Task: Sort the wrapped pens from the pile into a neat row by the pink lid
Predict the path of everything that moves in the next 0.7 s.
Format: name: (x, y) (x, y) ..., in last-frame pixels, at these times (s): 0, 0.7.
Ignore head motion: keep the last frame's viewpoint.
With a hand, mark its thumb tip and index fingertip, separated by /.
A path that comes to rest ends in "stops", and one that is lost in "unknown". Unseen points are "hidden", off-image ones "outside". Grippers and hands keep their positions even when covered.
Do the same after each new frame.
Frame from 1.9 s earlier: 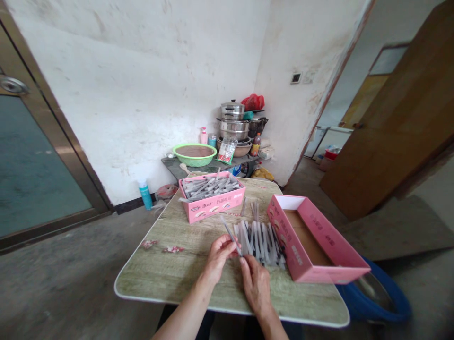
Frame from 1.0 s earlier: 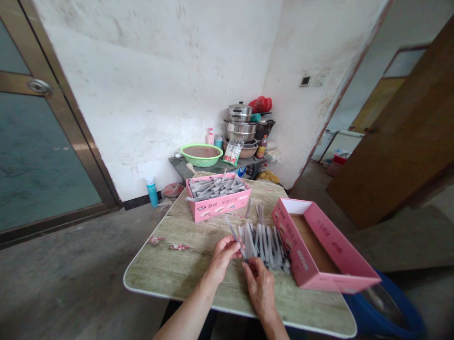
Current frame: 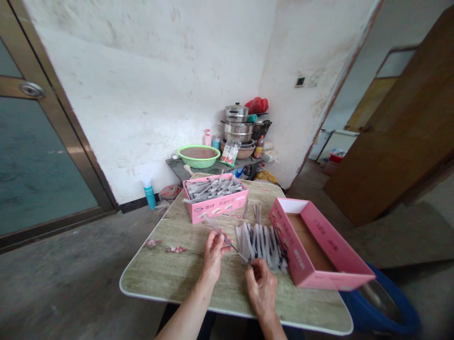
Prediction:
translucent wrapped pen: (219, 233) (205, 228)
thin dark pen refill: (238, 252) (247, 251)
left hand: (224, 236)/(224, 234) (214, 233)/(213, 231)

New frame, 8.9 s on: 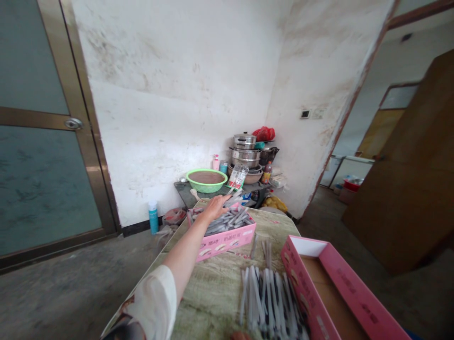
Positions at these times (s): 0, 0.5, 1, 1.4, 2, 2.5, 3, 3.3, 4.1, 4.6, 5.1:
bunch of wrapped pens: (228, 199) (248, 251) (224, 268) (205, 281) (205, 282) (206, 278) stops
translucent wrapped pen: hidden hidden hidden hidden hidden (214, 273) (225, 272) (242, 283) (252, 265) (244, 294) (272, 286)
translucent wrapped pen: hidden hidden hidden hidden hidden hidden hidden hidden hidden (214, 292) (231, 315)
left hand: (228, 209)/(232, 196) (244, 259)/(248, 237) unknown

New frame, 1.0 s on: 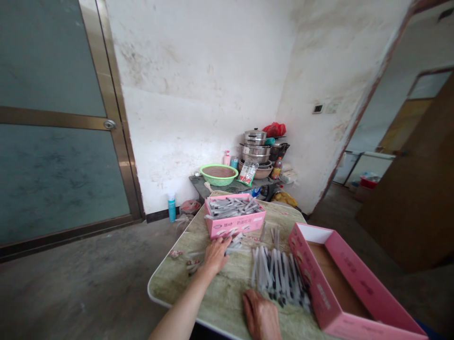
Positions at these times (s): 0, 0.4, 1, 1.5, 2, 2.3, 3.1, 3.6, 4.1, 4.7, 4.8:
bunch of wrapped pens: (240, 236) (226, 246) stops
translucent wrapped pen: hidden hidden hidden (229, 249) (238, 248) (253, 255) (262, 242) (255, 263) (279, 262) hidden hidden
translucent wrapped pen: hidden hidden hidden hidden hidden hidden hidden (231, 259) (245, 277) stops
right hand: (247, 296)/(245, 305) (246, 298)/(244, 304) (247, 299)/(244, 303) (250, 276)/(247, 268) (248, 267)/(246, 273) (255, 269)/(252, 279) (257, 251)/(256, 257) (253, 274)/(250, 285) (281, 274)/(282, 279) (258, 285)/(256, 300) (250, 289)/(249, 309)

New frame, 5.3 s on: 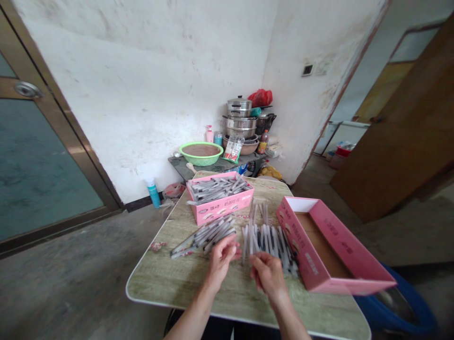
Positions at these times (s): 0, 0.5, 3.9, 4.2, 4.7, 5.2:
translucent wrapped pen: (251, 242) (263, 210) (267, 209) stops
translucent wrapped pen: hidden hidden (229, 233) (234, 239) (237, 241) (233, 240)
left hand: (236, 247)/(236, 237) (236, 252)/(243, 244) (229, 236)/(229, 220) (234, 242)/(233, 229) (238, 245)/(242, 240) (237, 244)/(239, 245)
right hand: (252, 253)/(251, 266) (265, 213)/(266, 215) unknown

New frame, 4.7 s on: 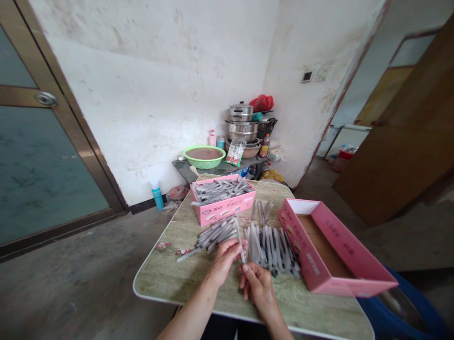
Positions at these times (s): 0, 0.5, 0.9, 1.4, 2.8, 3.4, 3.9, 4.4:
translucent wrapped pen: (240, 242) (236, 241) (237, 241) (237, 241) (235, 242) (223, 233) (227, 235) (257, 239)
thin dark pen refill: hidden hidden hidden hidden hidden (240, 261) (277, 266) (278, 247)
left hand: (240, 245)/(244, 241) (240, 244)/(241, 245) (240, 245)/(242, 246) (240, 244)/(242, 245) (237, 242)/(238, 242) (228, 237)/(230, 237) (232, 238)/(233, 239) (263, 245)/(260, 234)
right hand: (246, 265)/(241, 275) (246, 265)/(242, 275) (246, 265)/(243, 274) (247, 264)/(241, 274) (244, 266)/(244, 276) (249, 275)/(251, 286) (289, 281)/(290, 294) (283, 256)/(282, 261)

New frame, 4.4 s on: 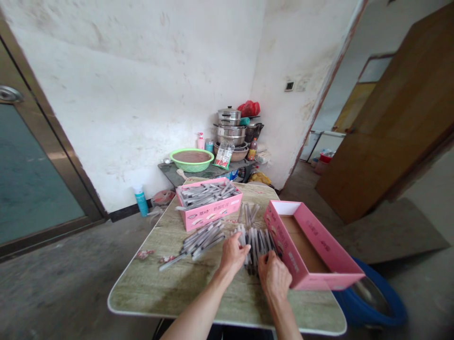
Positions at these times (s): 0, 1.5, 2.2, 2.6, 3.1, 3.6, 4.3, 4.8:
translucent wrapped pen: hidden (224, 233) (225, 242) stops
left hand: (249, 246)/(246, 236) (221, 242)/(224, 242) (228, 254)/(233, 252) (229, 251)/(231, 253) stops
right hand: (267, 256)/(267, 261) (240, 279)/(238, 280) (234, 268)/(228, 275) (233, 268)/(228, 275) (233, 269)/(228, 271) (232, 268)/(230, 271) (233, 267)/(229, 271) (232, 269)/(231, 274)

